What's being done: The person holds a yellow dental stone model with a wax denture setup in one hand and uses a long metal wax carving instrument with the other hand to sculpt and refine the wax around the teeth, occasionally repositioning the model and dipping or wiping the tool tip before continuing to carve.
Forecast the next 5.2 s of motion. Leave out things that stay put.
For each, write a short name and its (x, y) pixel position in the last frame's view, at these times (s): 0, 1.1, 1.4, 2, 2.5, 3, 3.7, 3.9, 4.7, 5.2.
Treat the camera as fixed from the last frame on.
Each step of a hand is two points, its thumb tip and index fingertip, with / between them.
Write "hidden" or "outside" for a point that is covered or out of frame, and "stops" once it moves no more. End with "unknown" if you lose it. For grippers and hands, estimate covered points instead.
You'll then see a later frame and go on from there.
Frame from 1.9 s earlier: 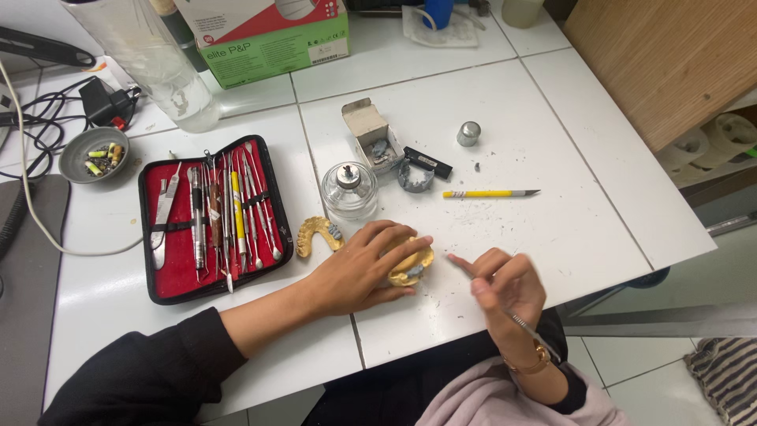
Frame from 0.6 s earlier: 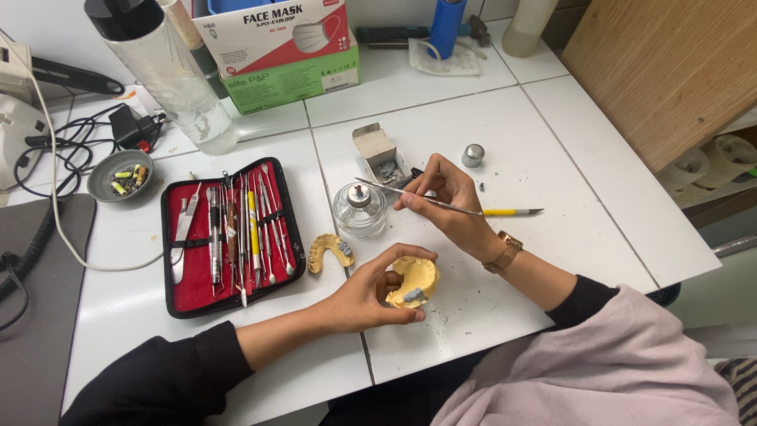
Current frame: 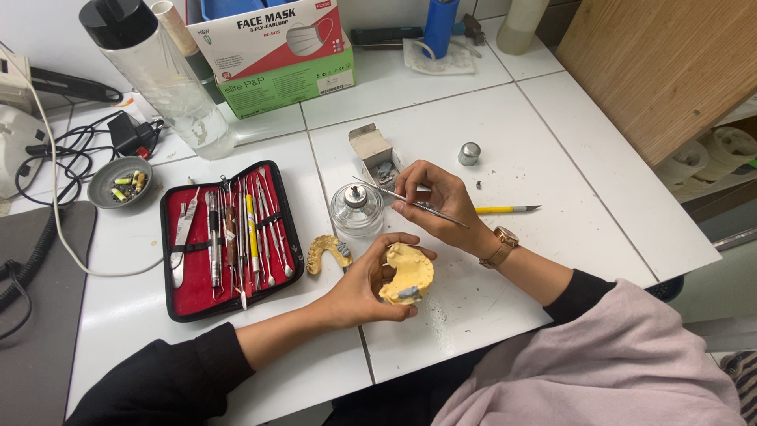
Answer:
long metal wax carving instrument: (410, 202) (537, 282) (525, 273) (484, 298) (531, 282) (520, 285) (489, 295) (519, 290) (471, 261) (420, 205)
right hand: (398, 207)/(411, 198) (525, 271)/(534, 272) (516, 264)/(525, 266) (474, 294)/(480, 294) (521, 275)/(531, 277) (511, 276)/(519, 280) (480, 289)/(484, 289) (509, 282)/(516, 281) (465, 266)/(469, 251) (414, 208)/(427, 202)

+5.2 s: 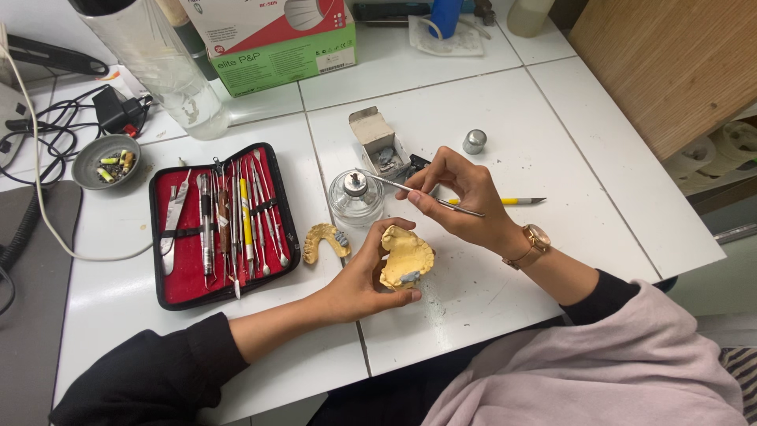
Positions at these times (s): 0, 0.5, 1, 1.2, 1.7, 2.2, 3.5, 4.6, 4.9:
yellow dental model with palate and blue wax: (407, 257) (407, 256) (413, 257) (415, 263) (416, 267) stops
long metal wax carving instrument: (421, 193) (436, 198) (488, 269) (505, 279) (501, 295) (498, 296) stops
left hand: (417, 299)/(412, 229) (410, 295)/(411, 226) (409, 298)/(415, 223) (416, 305)/(421, 231) (414, 310)/(422, 237) (413, 310)/(425, 238) (417, 309)/(432, 239) stops
right hand: (415, 196)/(429, 191) (434, 204)/(426, 189) (483, 269)/(476, 266) (496, 278)/(480, 274) (491, 297)/(475, 290) (483, 299)/(469, 291) stops

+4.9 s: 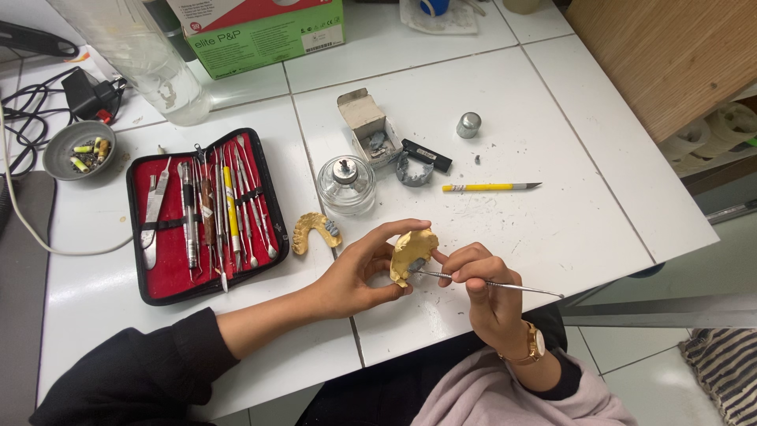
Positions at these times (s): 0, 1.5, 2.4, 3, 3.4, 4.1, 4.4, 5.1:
long metal wax carving instrument: (487, 283) (483, 285) (487, 285) (492, 284) (490, 286) (490, 231) (427, 152) (412, 154)
left hand: (408, 295)/(425, 224) (406, 296)/(423, 225) (406, 293)/(415, 218) (408, 290)/(410, 214) (408, 289)/(407, 213) (406, 284)/(410, 215) (407, 284)/(409, 218) (410, 301)/(415, 224)
right hand: (471, 288)/(458, 277) (468, 291)/(455, 280) (470, 291)/(455, 280) (476, 290)/(458, 278) (476, 290)/(458, 279) (490, 234)/(480, 226) (424, 156)/(430, 150) (414, 152)/(422, 150)

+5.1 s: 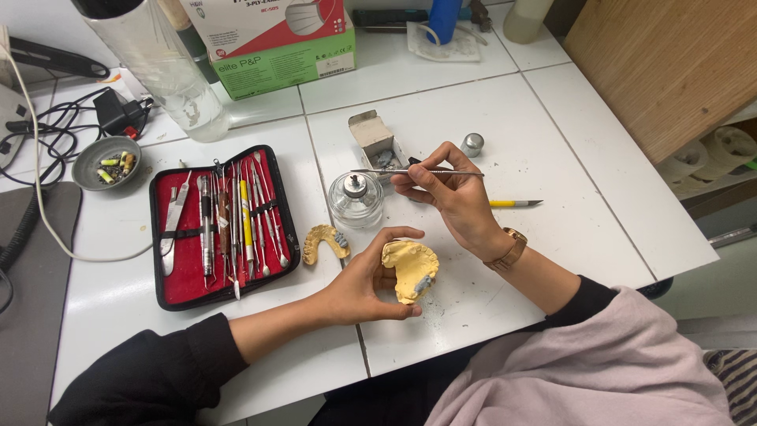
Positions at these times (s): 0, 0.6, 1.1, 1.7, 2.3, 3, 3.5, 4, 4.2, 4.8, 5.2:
long metal wax carving instrument: (418, 172) (422, 167) (421, 169) (467, 175) (480, 289) (505, 315) (504, 310) (499, 309) (500, 308) (501, 311) (504, 313)
left hand: (415, 315)/(420, 239) (421, 327)/(430, 251) (419, 316)/(426, 249) (416, 288)/(415, 236) (417, 293)/(422, 232) (419, 305)/(427, 235) stops
right hand: (420, 170)/(427, 168) (425, 164)/(431, 162) (421, 167)/(427, 167) (452, 176)/(446, 167) (459, 281)/(468, 270) (454, 299)/(475, 291) stops

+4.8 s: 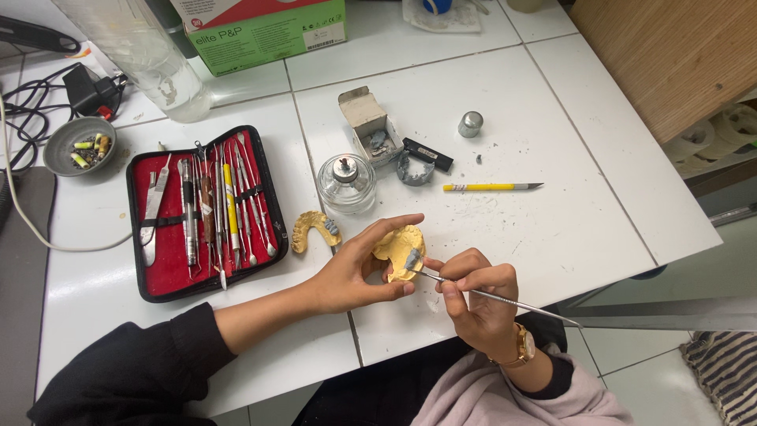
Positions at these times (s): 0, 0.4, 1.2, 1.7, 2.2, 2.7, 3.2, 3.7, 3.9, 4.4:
long metal wax carving instrument: (497, 297) (500, 299) (496, 291) (499, 282) (440, 157) (413, 158) (410, 169) (513, 222) (547, 252) (526, 264)
left hand: (412, 290)/(421, 217) (412, 291)/(421, 218) (412, 289)/(422, 214) (416, 290)/(425, 216) (415, 303)/(422, 234) (413, 309)/(420, 238) (412, 309)/(417, 238) (410, 312)/(417, 240) (407, 311)/(412, 240) (404, 310)/(410, 239)
right hand: (445, 283)/(464, 277) (446, 284)/(466, 279) (447, 278)/(466, 273) (456, 273)/(476, 266) (405, 163)/(416, 159) (386, 150)/(406, 153) (378, 166)/(394, 157) (487, 216)/(497, 208) (531, 243)/(540, 242) (518, 254)/(528, 259)

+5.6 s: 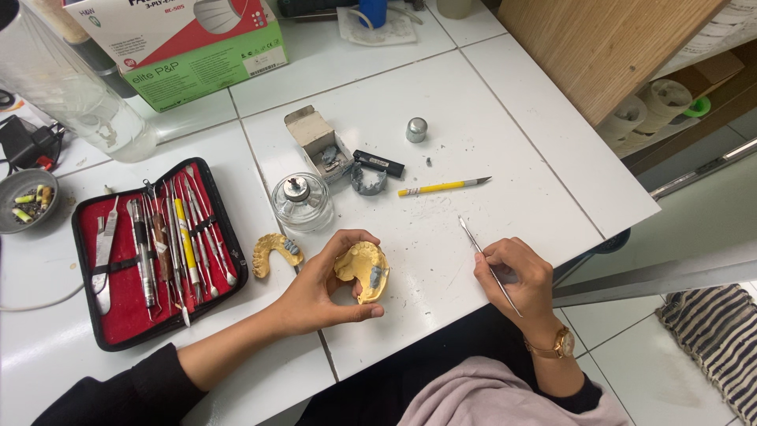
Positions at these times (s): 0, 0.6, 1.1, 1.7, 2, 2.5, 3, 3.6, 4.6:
long metal wax carving instrument: (490, 266) (489, 267) (487, 254) (469, 251) (486, 245) (461, 260) (461, 252) (461, 265) (485, 248)
right hand: (479, 256)/(488, 265) (478, 255)/(489, 265) (472, 247)/(481, 251) (459, 245)/(472, 246) (470, 237)/(479, 238) (453, 253)/(465, 255) (450, 252)/(464, 254) (451, 268)/(462, 261) (471, 240)/(482, 244)

